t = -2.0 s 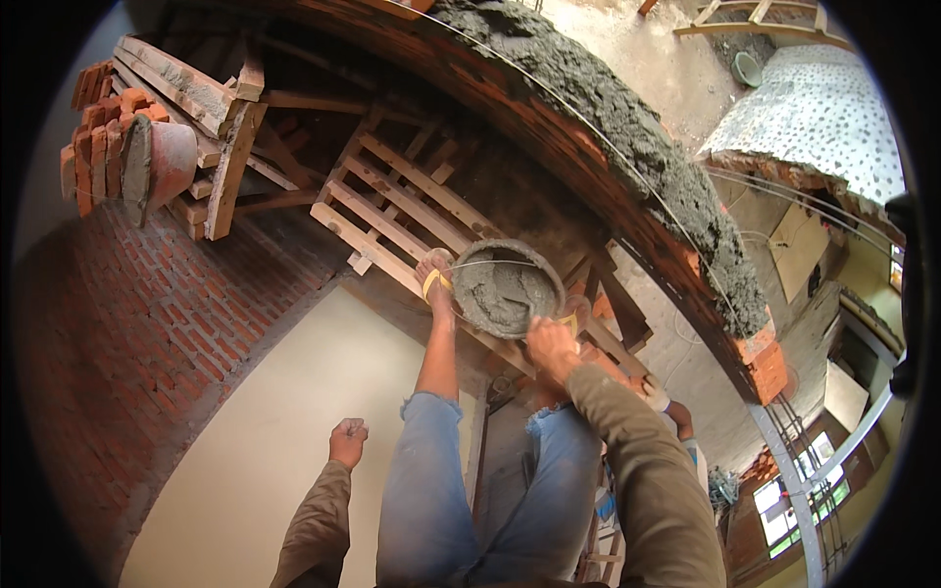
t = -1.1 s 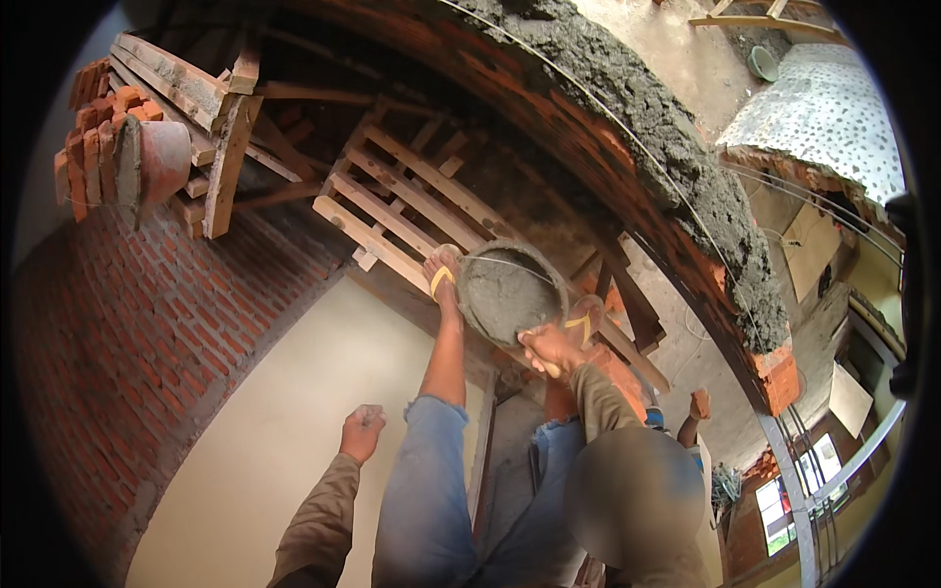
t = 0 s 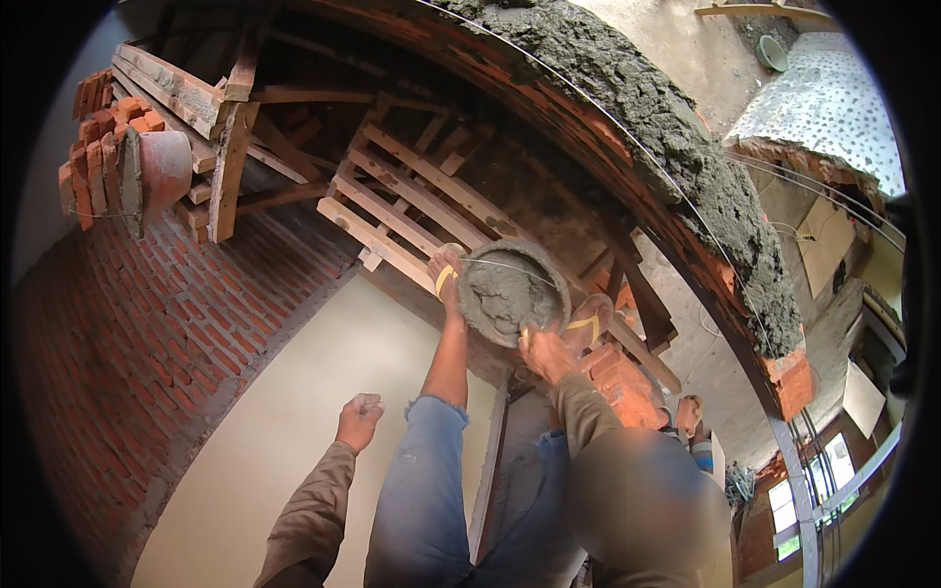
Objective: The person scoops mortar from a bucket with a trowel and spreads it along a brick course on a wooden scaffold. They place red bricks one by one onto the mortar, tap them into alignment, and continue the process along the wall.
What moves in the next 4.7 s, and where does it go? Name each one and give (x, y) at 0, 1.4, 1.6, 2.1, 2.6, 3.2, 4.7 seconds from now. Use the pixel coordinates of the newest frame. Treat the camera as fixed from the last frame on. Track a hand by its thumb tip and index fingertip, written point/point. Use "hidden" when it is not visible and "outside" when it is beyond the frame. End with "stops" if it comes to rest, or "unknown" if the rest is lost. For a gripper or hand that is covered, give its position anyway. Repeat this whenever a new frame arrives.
metal trowel with wooden handle: (519, 318) (602, 386) (731, 388) (790, 363) (606, 357) (539, 321) (522, 328)
left hand: (381, 405)/(378, 399) (415, 398)/(414, 391) (430, 398)/(430, 390) (420, 392)/(419, 388) (447, 385)/(437, 377) (459, 296)/(447, 290) (410, 305)/(387, 284)
right hand: (521, 339)/(532, 333) (638, 428)/(633, 407) (740, 445)/(737, 426) (783, 413)/(798, 399) (623, 432)/(636, 410) (549, 352)/(557, 333) (541, 368)/(543, 353)

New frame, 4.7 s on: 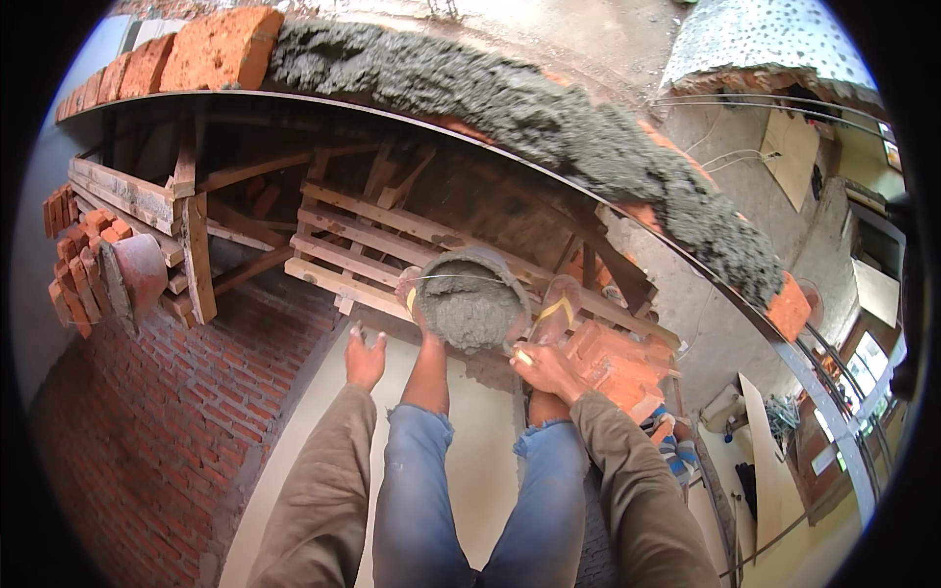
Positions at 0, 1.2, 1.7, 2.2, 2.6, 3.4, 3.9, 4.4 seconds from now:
metal trowel with wooden handle: (488, 329) (796, 312) (780, 264) (745, 252) (499, 98) (732, 255) (777, 304) (786, 330)
left hand: (381, 336)/(358, 322) (425, 376)/(408, 354) (433, 387)/(416, 367) (414, 399)/(399, 382) (400, 407)/(389, 394) (399, 400)/(390, 387) (419, 394)/(408, 376) (451, 387)/(439, 370)
right hand: (516, 362)/(516, 347) (797, 365)/(805, 354) (771, 315)/(776, 308) (757, 302)/(761, 282) (552, 157)/(579, 159) (747, 308)/(756, 302) (785, 351)/(788, 344) (787, 374)/(791, 366)

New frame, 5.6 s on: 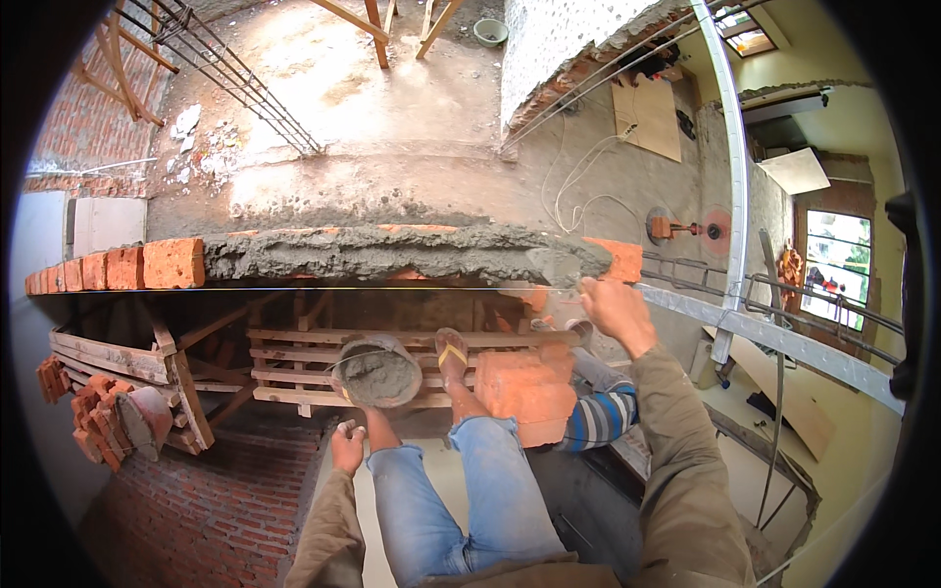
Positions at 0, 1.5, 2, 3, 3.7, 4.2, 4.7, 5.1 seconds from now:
metal trowel with wooden handle: (562, 270) (402, 376) (396, 397) (404, 312) (404, 269) (505, 270) (415, 231) (266, 226)
left hand: (361, 429)/(353, 421) (354, 486)/(351, 484) (349, 498)/(347, 496) (357, 453)/(354, 449) (360, 454)/(356, 453) (362, 449)/(359, 445) (356, 455)/(353, 451) (341, 463)/(338, 458)
right hand: (583, 297)/(591, 294) (424, 385)/(425, 372) (399, 408)/(408, 407) (455, 348)/(453, 334) (440, 302)/(447, 288) (531, 301)/(542, 292) (419, 270)/(429, 266) (296, 264)/(303, 263)

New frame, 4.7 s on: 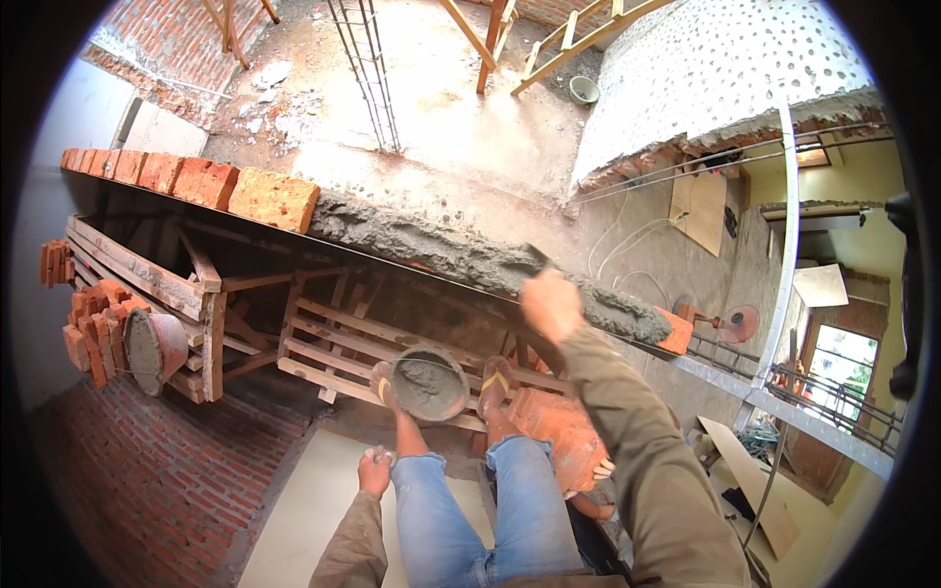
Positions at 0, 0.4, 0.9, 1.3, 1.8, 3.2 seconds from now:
metal trowel with wooden handle: (538, 260) (412, 204) (369, 225) (401, 246) (530, 289) (447, 389)
left hand: (386, 454)/(381, 448) (367, 458)/(361, 453) (386, 456)/(381, 452) (373, 457)/(367, 452) (382, 449)/(376, 443) (398, 409)/(383, 404)
right hand: (533, 295)/(539, 295) (434, 252)/(437, 253) (386, 248)/(403, 255) (417, 275)/(433, 279) (549, 323)/(558, 319) (458, 408)/(466, 398)

